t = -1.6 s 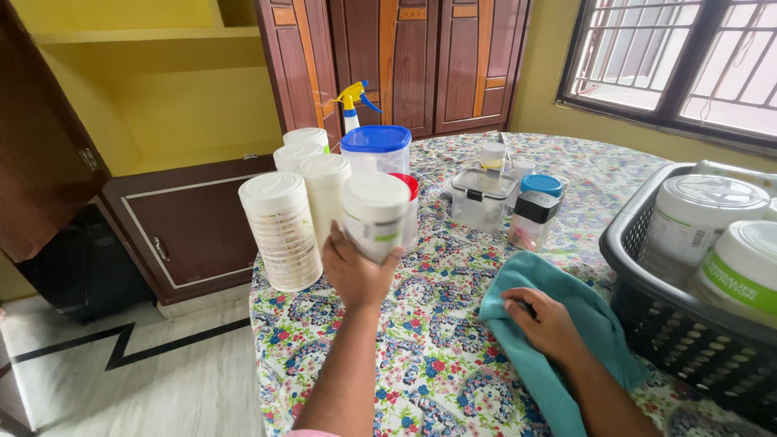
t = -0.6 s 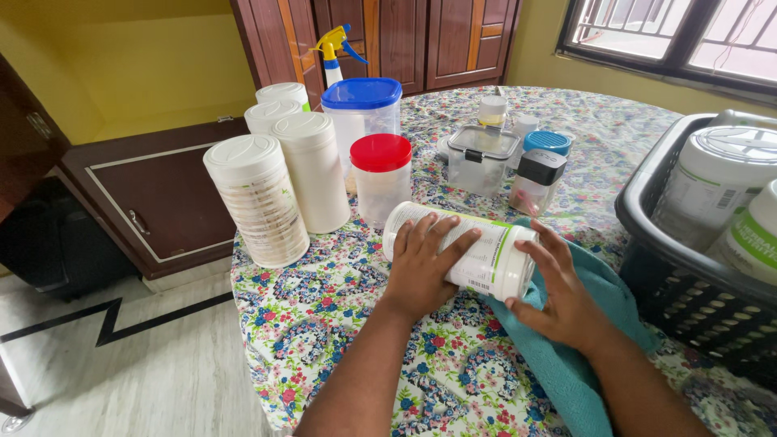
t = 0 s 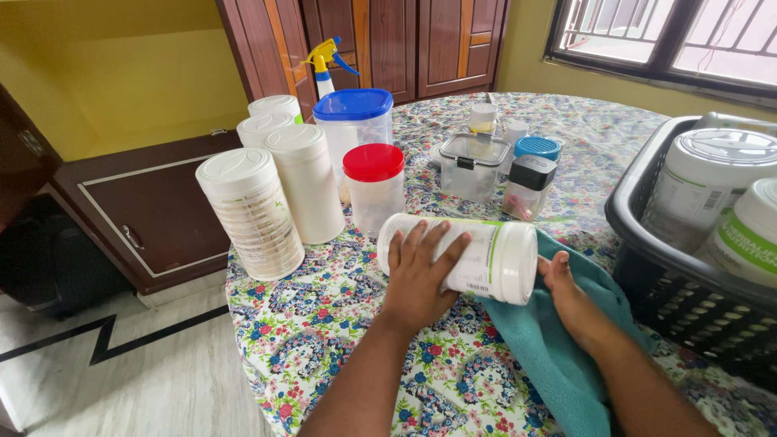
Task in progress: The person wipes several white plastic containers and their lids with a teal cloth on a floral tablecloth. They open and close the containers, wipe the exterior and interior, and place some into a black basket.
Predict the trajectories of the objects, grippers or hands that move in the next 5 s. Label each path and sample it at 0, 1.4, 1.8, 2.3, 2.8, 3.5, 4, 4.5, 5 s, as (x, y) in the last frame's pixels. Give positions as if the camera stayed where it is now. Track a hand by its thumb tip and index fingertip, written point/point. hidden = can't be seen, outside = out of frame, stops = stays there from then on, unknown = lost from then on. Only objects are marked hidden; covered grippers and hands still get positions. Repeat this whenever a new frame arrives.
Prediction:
white Herbalife canister with green label: (452, 255) (330, 220) stops
round white canister lid: (518, 262) (527, 254) (502, 276) (437, 252) (449, 259) (463, 253) (476, 271) (466, 284) (475, 277)
teal cloth: (561, 334) (561, 334) (561, 334) (553, 352) (548, 337) (523, 340) (532, 336) stops
left hand: (456, 289)/(467, 235) (361, 231)/(295, 222) (501, 307)/(508, 265) (427, 246)/(430, 238) (431, 245)/(448, 241) (430, 247)/(462, 241) (461, 262)/(488, 265) (457, 264)/(480, 267) (468, 275)/(487, 263)
right hand: (560, 256)/(528, 253) (517, 288)/(554, 243) (515, 295)/(539, 237) (506, 295)/(512, 295) (503, 278)/(509, 273) (483, 290)/(479, 282) (499, 279)/(498, 250) (497, 292)/(483, 263) (506, 283)/(502, 256)

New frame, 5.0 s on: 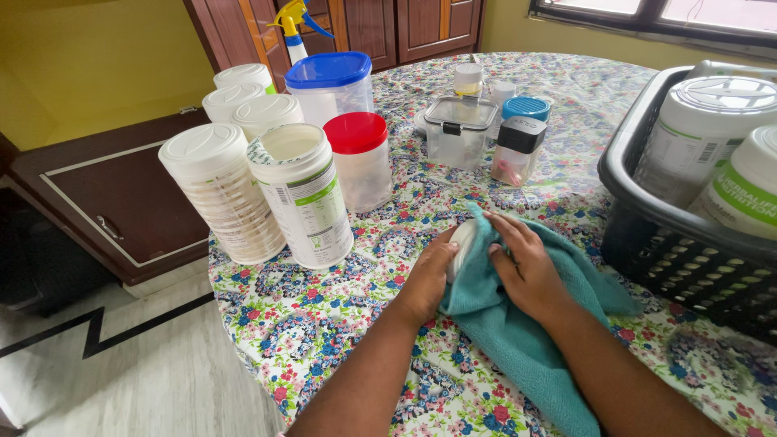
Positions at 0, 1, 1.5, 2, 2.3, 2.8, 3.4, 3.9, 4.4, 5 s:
round white canister lid: (461, 245) (481, 241) (455, 208) (435, 201) (456, 186) (451, 188) (439, 212) (466, 217) (486, 212) (462, 231)
teal cloth: (524, 306) (526, 304) (512, 288) (512, 263) (512, 261) (514, 260) (520, 270) (507, 271) (513, 285) (512, 267)
left hand: (454, 244)/(473, 230) (483, 257)/(498, 241) (433, 199)/(463, 201) (407, 195)/(438, 187) (431, 195)/(461, 198) (412, 194)/(451, 192) (405, 202)/(438, 191) (475, 230)/(484, 212) (474, 221)/(490, 212) (483, 233)/(485, 209)
right hand: (494, 250)/(489, 222) (508, 234)/(496, 212) (475, 211)/(482, 190) (455, 245)/(451, 212) (452, 249)/(456, 202) (443, 256)/(436, 215) (461, 245)/(442, 220) (487, 214)/(481, 186) (521, 200)/(501, 194) (476, 227)/(462, 210)

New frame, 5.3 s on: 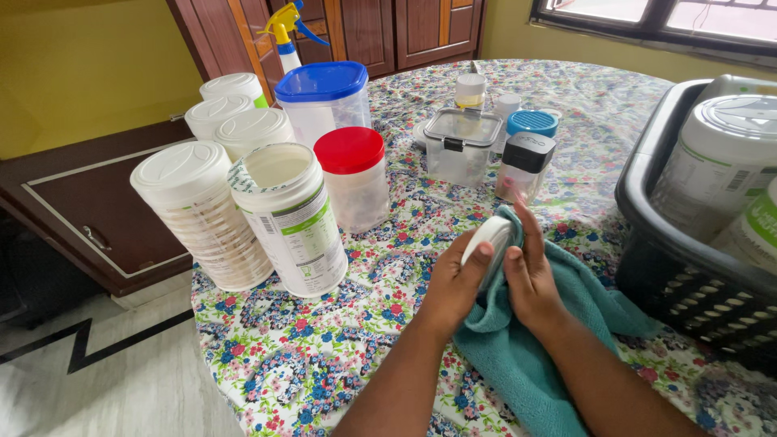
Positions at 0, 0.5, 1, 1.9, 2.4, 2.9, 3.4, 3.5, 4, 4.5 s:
round white canister lid: (487, 246) (481, 244) (484, 263) (481, 256) (474, 260) (496, 243) (469, 243) (457, 234) (472, 244) (474, 271)
teal cloth: (537, 318) (534, 323) (535, 325) (532, 325) (536, 322) (530, 340) (537, 320) (537, 320) (535, 329) (541, 321)
left hand: (488, 247)/(494, 233) (484, 250)/(488, 234) (483, 267)/(498, 242) (497, 271)/(494, 238) (495, 259)/(500, 249) (506, 266)/(502, 231) (419, 236)/(483, 220) (399, 237)/(463, 214) (433, 225)/(463, 216) (469, 238)/(488, 230)
right hand: (510, 250)/(515, 208) (512, 243)/(499, 218) (514, 251)/(495, 227) (514, 256)/(498, 228) (510, 265)/(483, 240) (501, 250)/(494, 230) (501, 275)/(467, 249) (500, 280)/(463, 260) (521, 258)/(509, 259) (508, 259)/(492, 231)

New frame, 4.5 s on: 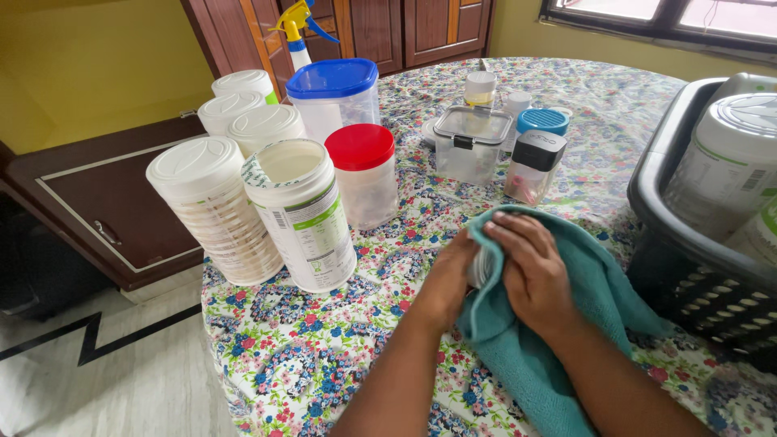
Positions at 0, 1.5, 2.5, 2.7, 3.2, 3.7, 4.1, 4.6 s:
round white canister lid: (478, 265) (449, 214) (510, 222) (473, 212) (454, 241) (444, 248) (461, 245) (441, 241)
teal cloth: (546, 313) (532, 316) (535, 317) (528, 318) (527, 313) (529, 318) (513, 338) (512, 331)
left hand: (474, 232)/(493, 224) (418, 217)/(426, 201) (485, 232)/(499, 217) (428, 210)/(408, 197) (432, 223)/(468, 213) (431, 223)/(452, 203) (437, 230)/(463, 214) (410, 227)/(427, 210)
right hand: (513, 252)/(497, 224) (513, 239)/(515, 219) (524, 242)/(534, 214) (508, 244)/(503, 232) (472, 262)/(470, 223) (469, 268)/(460, 233) (458, 276)/(446, 242) (455, 273)/(447, 256)

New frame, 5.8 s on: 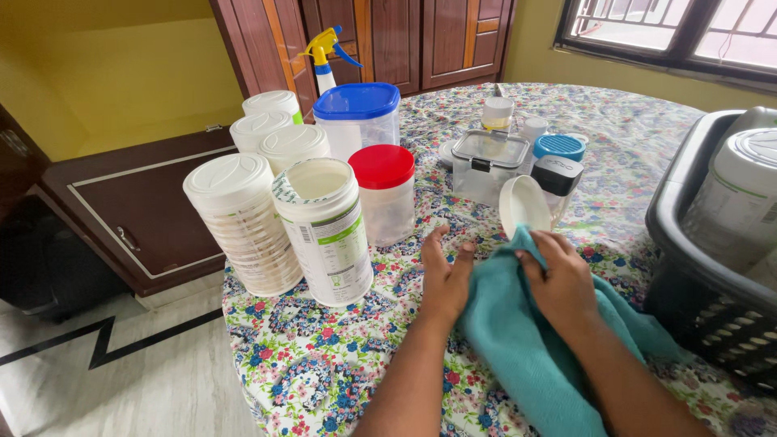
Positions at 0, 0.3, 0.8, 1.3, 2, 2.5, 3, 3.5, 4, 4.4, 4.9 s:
white Herbalife canister with green label: (325, 235) (325, 235) (325, 235) (382, 215) (444, 217) (465, 244) (471, 231) (523, 231) (505, 217) (492, 228) (510, 238)
round white canister lid: (524, 210) (524, 231) stops
teal cloth: (540, 328) (548, 326) (543, 349) (541, 338) (545, 343) (551, 342) (536, 348) (551, 354) (537, 349) (533, 349) (538, 354)
left hand: (471, 246)/(444, 227) (487, 263)/(477, 245) (388, 236)/(297, 254) (405, 232)/(352, 204) (449, 252)/(404, 214) (466, 248)/(437, 224) (432, 240)/(429, 217) (489, 267)/(447, 224) (522, 287)/(452, 216) (509, 282)/(463, 218) (496, 257)/(459, 216)
right hand: (523, 254)/(529, 235) (543, 245)/(554, 224) (499, 300)/(500, 273) (518, 278)/(523, 260) (523, 273)/(524, 263) (516, 282)/(517, 260) (516, 278)/(519, 235) (569, 265)/(556, 226) (554, 258)/(560, 225) (531, 270)/(548, 224) (549, 260)/(554, 222)

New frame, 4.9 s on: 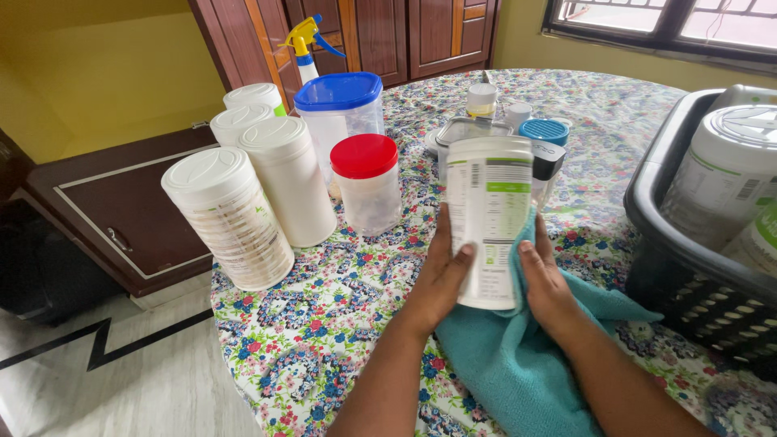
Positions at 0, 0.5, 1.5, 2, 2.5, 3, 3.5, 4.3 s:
white Herbalife canister with green label: (489, 223) (513, 212) (497, 215) (509, 213) (488, 226) (473, 259) (494, 262) (506, 255)
teal cloth: (520, 337) (529, 337) (525, 338) (530, 340) (527, 332) (537, 335) (563, 289) (552, 343)
left hand: (473, 243)/(440, 203) (473, 250)/(457, 214) (473, 245)/(451, 206) (466, 238)/(468, 214) (465, 244)/(450, 207) (429, 226)/(476, 228) (490, 250)/(459, 202) (497, 260)/(434, 194)
right hand: (528, 244)/(534, 207) (560, 236)/(532, 214) (537, 240)/(545, 204) (555, 237)/(541, 205) (479, 286)/(479, 235) (503, 270)/(487, 226) (516, 247)/(537, 186) (581, 206)/(538, 206)

